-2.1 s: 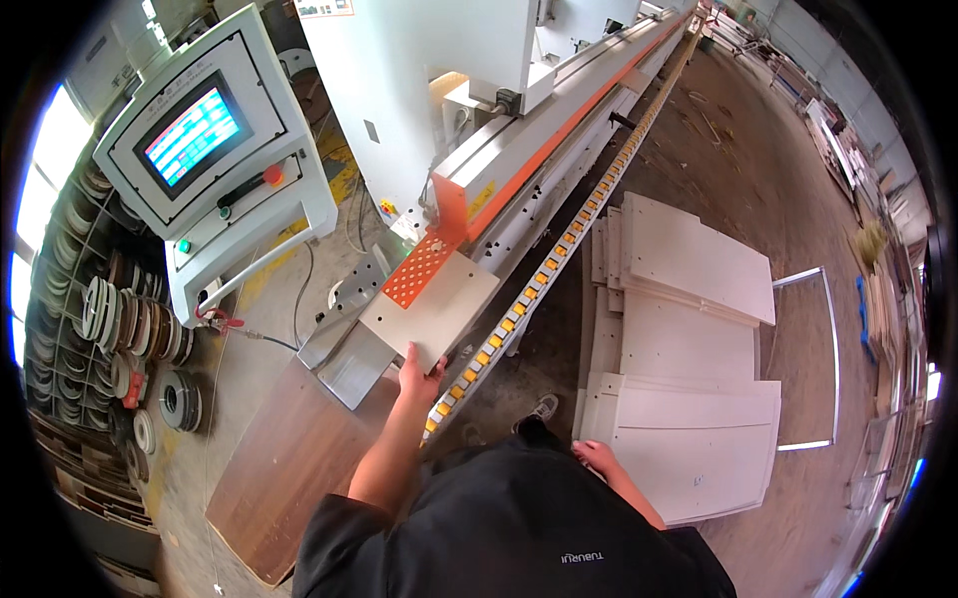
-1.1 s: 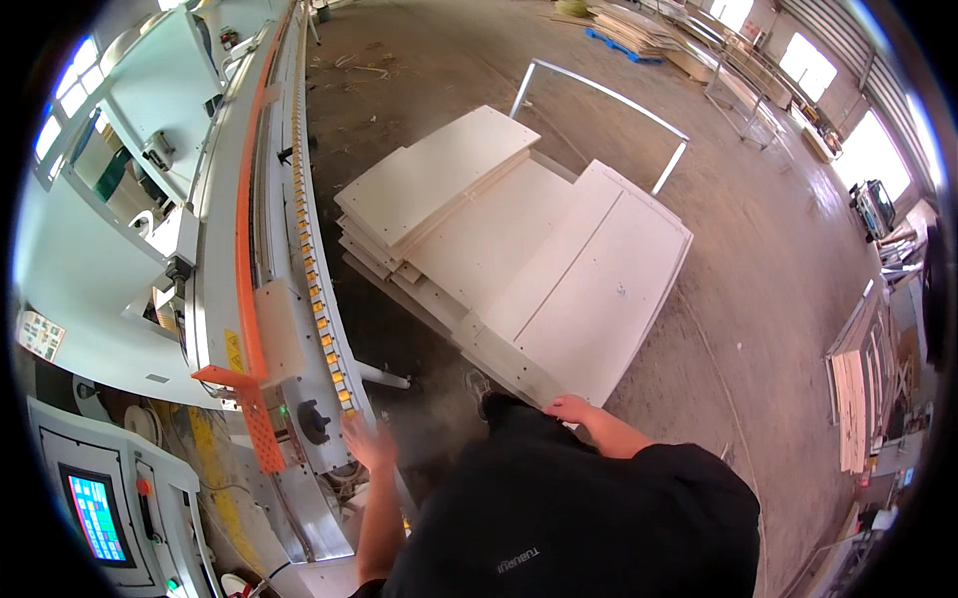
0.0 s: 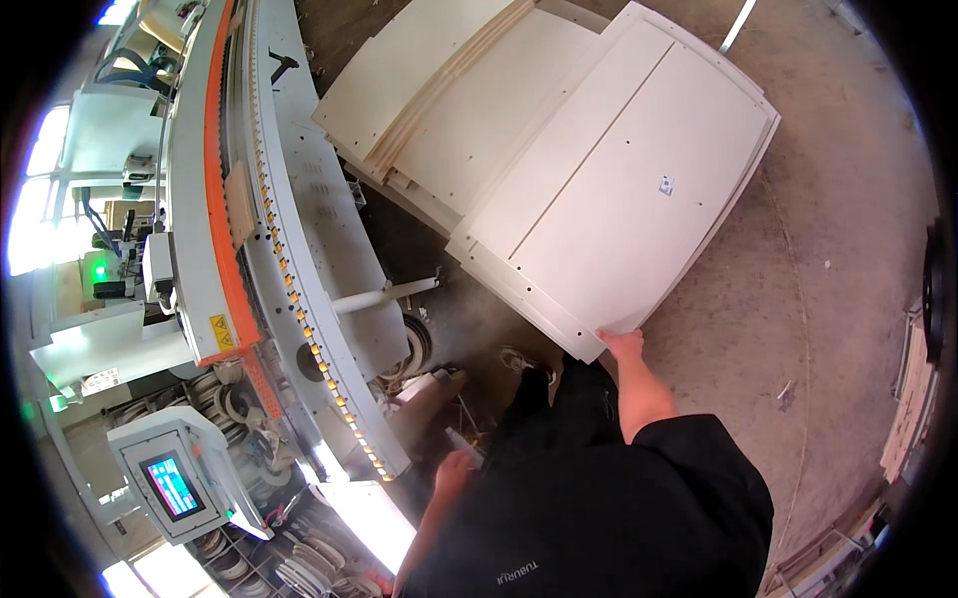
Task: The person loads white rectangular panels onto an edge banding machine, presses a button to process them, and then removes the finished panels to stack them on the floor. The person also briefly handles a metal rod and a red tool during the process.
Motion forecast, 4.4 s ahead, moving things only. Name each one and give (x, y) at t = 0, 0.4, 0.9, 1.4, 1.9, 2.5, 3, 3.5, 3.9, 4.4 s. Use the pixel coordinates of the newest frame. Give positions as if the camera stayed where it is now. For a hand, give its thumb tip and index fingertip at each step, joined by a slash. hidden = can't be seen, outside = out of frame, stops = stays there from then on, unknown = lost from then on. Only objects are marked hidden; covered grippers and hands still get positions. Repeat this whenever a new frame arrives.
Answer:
large white panel with inset groove: (624, 182) (628, 181) (635, 184) (573, 243) (476, 376) (417, 434) (386, 508) (368, 515) (352, 484) (335, 431)
left hand: (467, 456)/(470, 455) (495, 452)/(495, 447) (494, 407)/(498, 404) (494, 371)/(500, 368) (418, 478)/(440, 477) (467, 530)/(479, 523) (517, 556)/(531, 547) (507, 558)/(517, 547) (494, 545)/(504, 536) (468, 509)/(483, 495)
right hand: (602, 331)/(635, 333) (610, 337)/(633, 332) (640, 328)/(621, 337) (599, 342)/(580, 354) (640, 320)/(625, 318) (552, 332)/(541, 327) (455, 414)/(467, 413) (429, 419)/(444, 415) (412, 382)/(425, 379) (406, 351)/(417, 341)

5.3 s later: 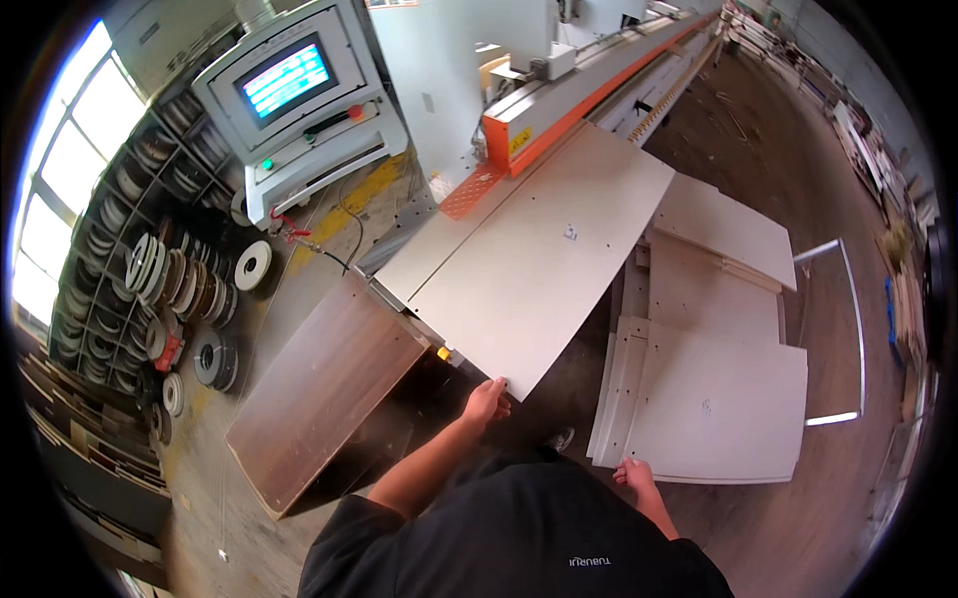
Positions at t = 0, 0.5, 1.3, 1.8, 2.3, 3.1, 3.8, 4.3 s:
large white panel with inset groove: (539, 242) (657, 120) stops
large white panel with groove along its edge: (713, 408) (718, 399) (719, 409) (732, 401) (670, 392) (543, 384) (426, 396) (423, 380)
left hand: (501, 378)/(508, 392) (454, 470)/(451, 468) (509, 446)/(511, 445) (623, 408)/(621, 413) (519, 384)/(521, 398) (389, 478)/(395, 480) (366, 547)/(378, 550) (356, 536)/(369, 537)
right hand: (627, 457)/(618, 467) (620, 470)/(613, 477) (628, 477)/(610, 471) (618, 461)/(598, 454) (682, 488)/(672, 474) (657, 443)/(645, 425) (543, 412)/(543, 418) (530, 397)/(537, 407)

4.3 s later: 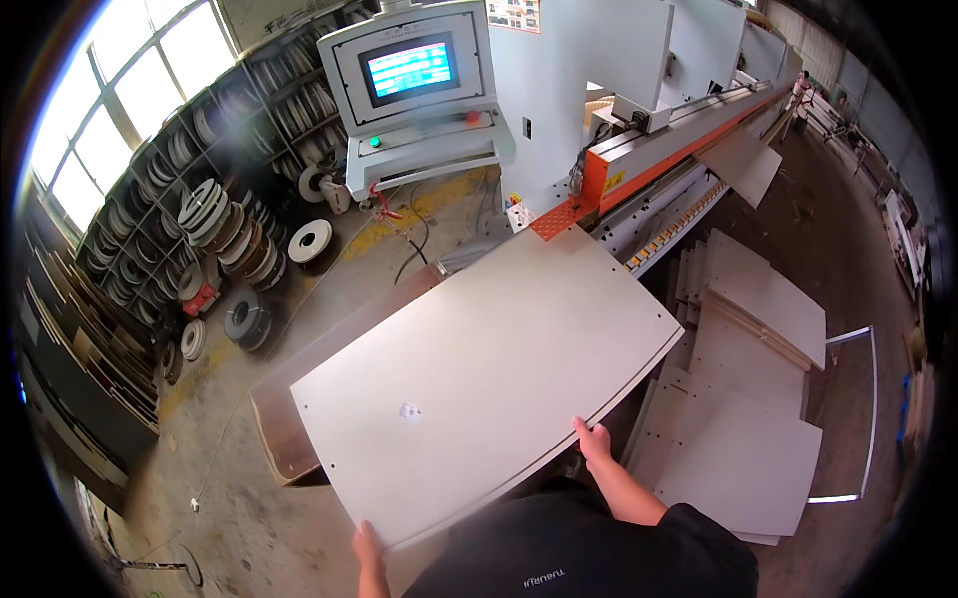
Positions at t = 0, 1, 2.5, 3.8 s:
large white panel with groove along its edge: (479, 381) (537, 332) (615, 271) (615, 271)
left hand: (362, 520)/(374, 525) (438, 478)/(450, 488) (360, 236)/(355, 229) (534, 372)/(535, 354)
right hand: (576, 418)/(580, 430) (639, 362)/(635, 377) (630, 456)/(627, 461) (578, 543)/(578, 549)

